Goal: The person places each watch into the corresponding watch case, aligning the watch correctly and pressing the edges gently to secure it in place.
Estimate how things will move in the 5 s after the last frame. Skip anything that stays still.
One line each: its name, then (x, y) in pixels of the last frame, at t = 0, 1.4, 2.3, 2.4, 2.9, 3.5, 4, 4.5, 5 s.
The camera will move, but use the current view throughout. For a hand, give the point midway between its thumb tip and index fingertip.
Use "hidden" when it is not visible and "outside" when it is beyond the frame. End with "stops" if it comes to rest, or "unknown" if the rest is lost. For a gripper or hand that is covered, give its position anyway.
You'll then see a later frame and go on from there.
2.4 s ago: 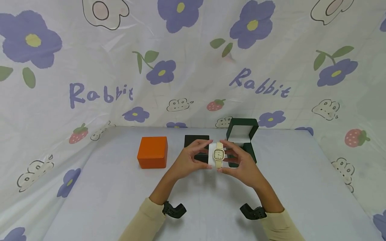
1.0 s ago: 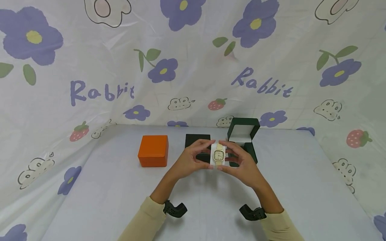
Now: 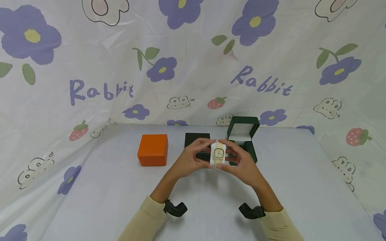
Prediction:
cream watch on white cushion: (218, 153) (217, 153) (218, 154) (218, 154) (218, 152) (218, 153) (222, 151) (229, 149) (234, 147)
left hand: (216, 150) (215, 150) (215, 151) (215, 151) (216, 150) (216, 151) (219, 148) (225, 145) (230, 144)
right hand: (219, 150) (222, 151) (221, 152) (221, 152) (222, 151) (223, 151) (226, 149) (232, 146) (236, 145)

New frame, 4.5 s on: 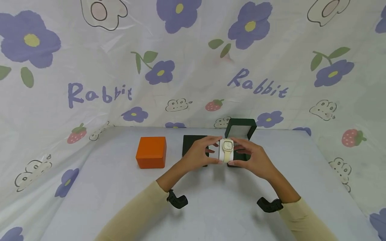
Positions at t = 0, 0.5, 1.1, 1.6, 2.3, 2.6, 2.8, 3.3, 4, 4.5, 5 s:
cream watch on white cushion: (227, 150) (232, 148) (237, 148) (240, 148) (241, 149) (241, 150) (242, 149) (241, 150) stops
left hand: (223, 146) (227, 145) (232, 144) (235, 145) stops
right hand: (230, 148) (234, 146) (239, 145) (241, 145) stops

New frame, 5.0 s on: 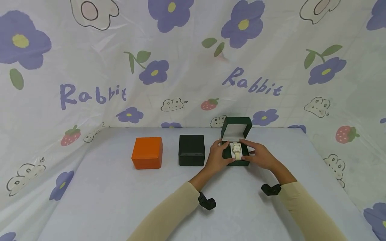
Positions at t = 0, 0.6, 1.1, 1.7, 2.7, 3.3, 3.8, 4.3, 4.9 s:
right hand: (239, 146) (251, 131) (253, 115) (242, 115) (237, 119) (238, 123) (239, 126) (239, 131) (239, 134)

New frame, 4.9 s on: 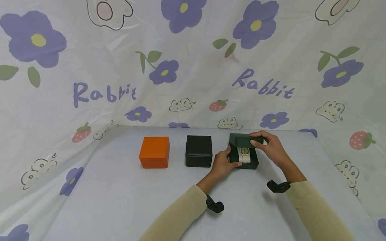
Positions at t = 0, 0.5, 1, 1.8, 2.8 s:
right hand: (248, 137) (248, 138) (248, 141) (247, 148) (247, 152)

